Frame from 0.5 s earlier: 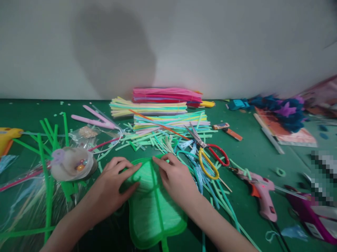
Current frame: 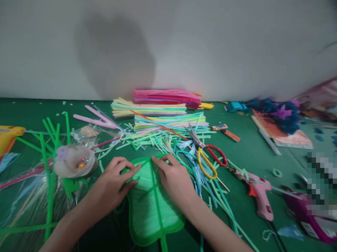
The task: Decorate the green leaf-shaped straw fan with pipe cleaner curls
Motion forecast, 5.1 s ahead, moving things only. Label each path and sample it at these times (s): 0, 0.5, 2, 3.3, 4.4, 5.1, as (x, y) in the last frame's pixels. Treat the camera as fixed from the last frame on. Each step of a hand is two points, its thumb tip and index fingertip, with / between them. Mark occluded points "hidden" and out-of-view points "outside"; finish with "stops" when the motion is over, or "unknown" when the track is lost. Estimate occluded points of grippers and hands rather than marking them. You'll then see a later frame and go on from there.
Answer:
long green pipe cleaner with curled end: (151, 190) (152, 194) (158, 199) (157, 207) (158, 206) (166, 199)
short green pipe cleaner curl: (143, 162) (142, 163) (100, 184) (139, 168) stops
left hand: (136, 180)/(142, 166) (137, 180)/(143, 168) (92, 193)/(89, 191) (135, 174)/(125, 183) (127, 179)/(126, 171) (120, 180)/(122, 174)
right hand: (162, 166)/(152, 158) (162, 169)/(152, 160) (176, 196)/(164, 193) (158, 175)/(154, 169) (158, 171)/(149, 159) (172, 196)/(164, 195)

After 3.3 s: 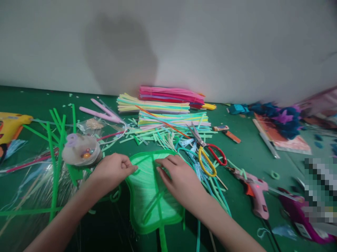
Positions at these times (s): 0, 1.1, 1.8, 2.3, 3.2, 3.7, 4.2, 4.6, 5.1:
long green pipe cleaner with curled end: (158, 198) (158, 197) (166, 191) (188, 182) (189, 172) (161, 161) (155, 156) (158, 136) (177, 135)
short green pipe cleaner curl: (142, 161) (140, 161) (140, 161) (140, 161) (140, 161) (132, 158) (115, 179) hidden hidden
left hand: (137, 166)/(127, 174) (129, 171)/(129, 163) (123, 170)/(126, 166) (122, 169)/(125, 166) (126, 171)/(128, 168) (120, 174)/(123, 166) (103, 195)/(106, 188) (142, 161)/(136, 164) (169, 152)/(165, 160)
right hand: (160, 168)/(155, 163) (160, 165)/(151, 154) (173, 189)/(164, 187) (175, 152)/(172, 160) (195, 174)/(192, 175) (162, 162)/(158, 158) (159, 157)/(155, 157) (173, 143)/(168, 140) (185, 143)/(178, 137)

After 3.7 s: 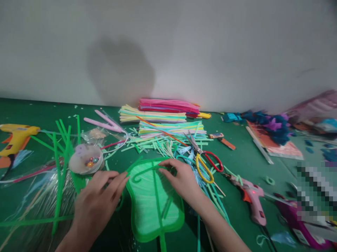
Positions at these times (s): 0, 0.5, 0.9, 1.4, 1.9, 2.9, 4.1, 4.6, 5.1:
long green pipe cleaner with curled end: (161, 168) (155, 164) (158, 145) (174, 144) (170, 152) (162, 158) (165, 156) (167, 149) (167, 152)
short green pipe cleaner curl: (133, 166) (117, 186) hidden hidden hidden hidden hidden hidden hidden
left hand: (122, 182)/(125, 174) (106, 202)/(109, 195) (143, 169)/(138, 171) (167, 160)/(164, 167) (156, 163)/(156, 144) (159, 159)/(157, 158) (157, 158)/(153, 158) (153, 154)/(148, 156) (153, 158)/(150, 157)
right hand: (161, 169)/(157, 165) (158, 165)/(155, 165) (171, 152)/(166, 149) (180, 152)/(175, 147) (174, 161)/(169, 153) (171, 161)/(165, 159) (176, 153)/(171, 149) (184, 151)/(182, 145) (183, 152)/(181, 145)

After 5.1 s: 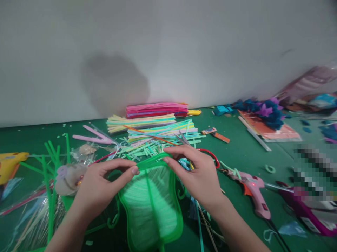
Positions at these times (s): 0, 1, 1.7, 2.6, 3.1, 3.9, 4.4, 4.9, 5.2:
long green pipe cleaner with curled end: (151, 160) (151, 167) (155, 167) (156, 168) (154, 174) (150, 166) (150, 166) (152, 171) (153, 172)
left hand: (137, 169)/(135, 168) (142, 174)/(143, 173) (153, 172)/(151, 173) (155, 173)/(151, 171) (154, 176)/(152, 177) (145, 165)/(144, 164) (144, 164)/(145, 163) (149, 168)/(151, 170) (151, 168)/(152, 172)
right hand: (166, 158)/(163, 151) (162, 163)/(160, 161) (158, 171)/(155, 164) (162, 167)/(157, 165) (161, 173)/(155, 171) (159, 172)/(155, 163) (155, 172)/(152, 168) (151, 193)/(155, 177) (151, 186)/(157, 181)

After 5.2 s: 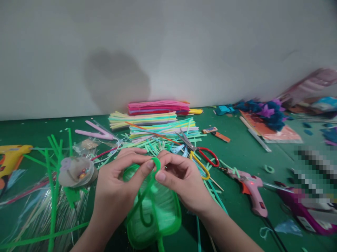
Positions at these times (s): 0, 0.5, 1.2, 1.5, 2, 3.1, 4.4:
long green pipe cleaner with curled end: (155, 165) (153, 164) (156, 167) (152, 164) (154, 165) (146, 157) (159, 163)
left hand: (153, 161)/(154, 165) (149, 159)/(150, 163) (153, 165)/(153, 170) (147, 159)/(146, 164) (149, 163)/(150, 168) (140, 157)/(139, 160) (160, 171)/(157, 181)
right hand: (154, 177)/(159, 173) (152, 180)/(154, 173) (153, 175)/(156, 175) (151, 176)/(155, 168) (147, 184)/(153, 176) (155, 175)/(156, 169) (164, 172)/(164, 165)

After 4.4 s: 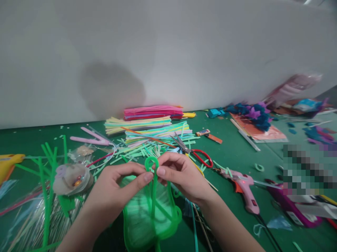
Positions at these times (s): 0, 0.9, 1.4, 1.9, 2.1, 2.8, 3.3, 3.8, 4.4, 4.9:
long green pipe cleaner with curled end: (152, 165) (141, 157) (129, 163) (117, 157) (119, 159) (132, 178) (134, 178) (136, 176) (136, 175) (138, 173)
left hand: (153, 174)/(151, 183) (138, 160)/(139, 169) (133, 159)/(128, 166) (118, 152)/(117, 158) (121, 153)/(121, 155) (135, 159)/(146, 168) (140, 166)/(147, 168) (141, 167)/(147, 169) (140, 166)/(147, 170) (140, 172)/(143, 170)
right hand: (156, 173)/(158, 167) (195, 167)/(192, 158) (184, 159)/(186, 152) (139, 166)/(139, 167) (130, 175)/(136, 165) (150, 173)/(153, 165) (149, 172)/(150, 163) (150, 172)/(149, 163) (149, 171)/(150, 162) (148, 167)/(151, 159)

